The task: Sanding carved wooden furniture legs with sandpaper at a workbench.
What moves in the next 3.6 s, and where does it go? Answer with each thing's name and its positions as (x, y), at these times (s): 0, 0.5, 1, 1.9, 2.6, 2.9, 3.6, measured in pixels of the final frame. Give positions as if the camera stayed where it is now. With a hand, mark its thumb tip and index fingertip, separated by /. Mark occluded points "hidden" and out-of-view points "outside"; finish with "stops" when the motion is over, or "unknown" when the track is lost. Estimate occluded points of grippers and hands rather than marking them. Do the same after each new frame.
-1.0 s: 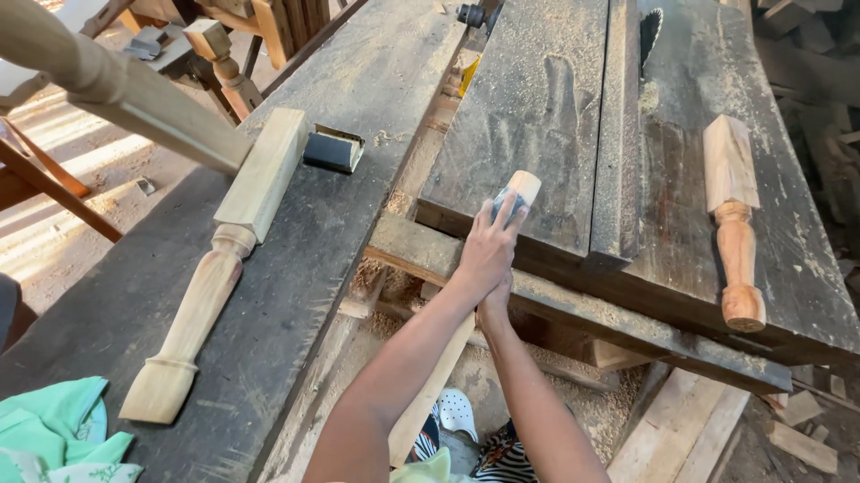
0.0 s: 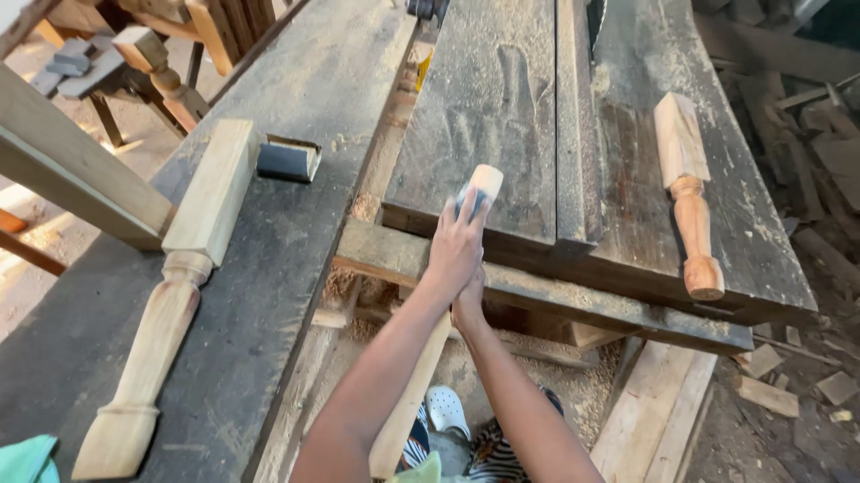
blue-gray piece of sandpaper: (472, 200) (482, 194) (479, 201) (487, 173) (475, 193) stops
long pale wooden slat: (433, 335) (439, 335) (440, 336) (448, 327) (442, 327) (437, 336) (440, 321)
left hand: (473, 233)/(483, 201) (482, 220)/(488, 194) (477, 229)/(485, 200) (489, 197)/(497, 167) (483, 217)/(490, 190) (476, 214)/(487, 190) (476, 222)/(484, 197)
right hand: (464, 253)/(455, 245) (472, 250)/(463, 243) (483, 255)/(468, 243) (482, 260)/(468, 247) (469, 254)/(460, 251) (469, 259)/(448, 264) (471, 253)/(452, 244)

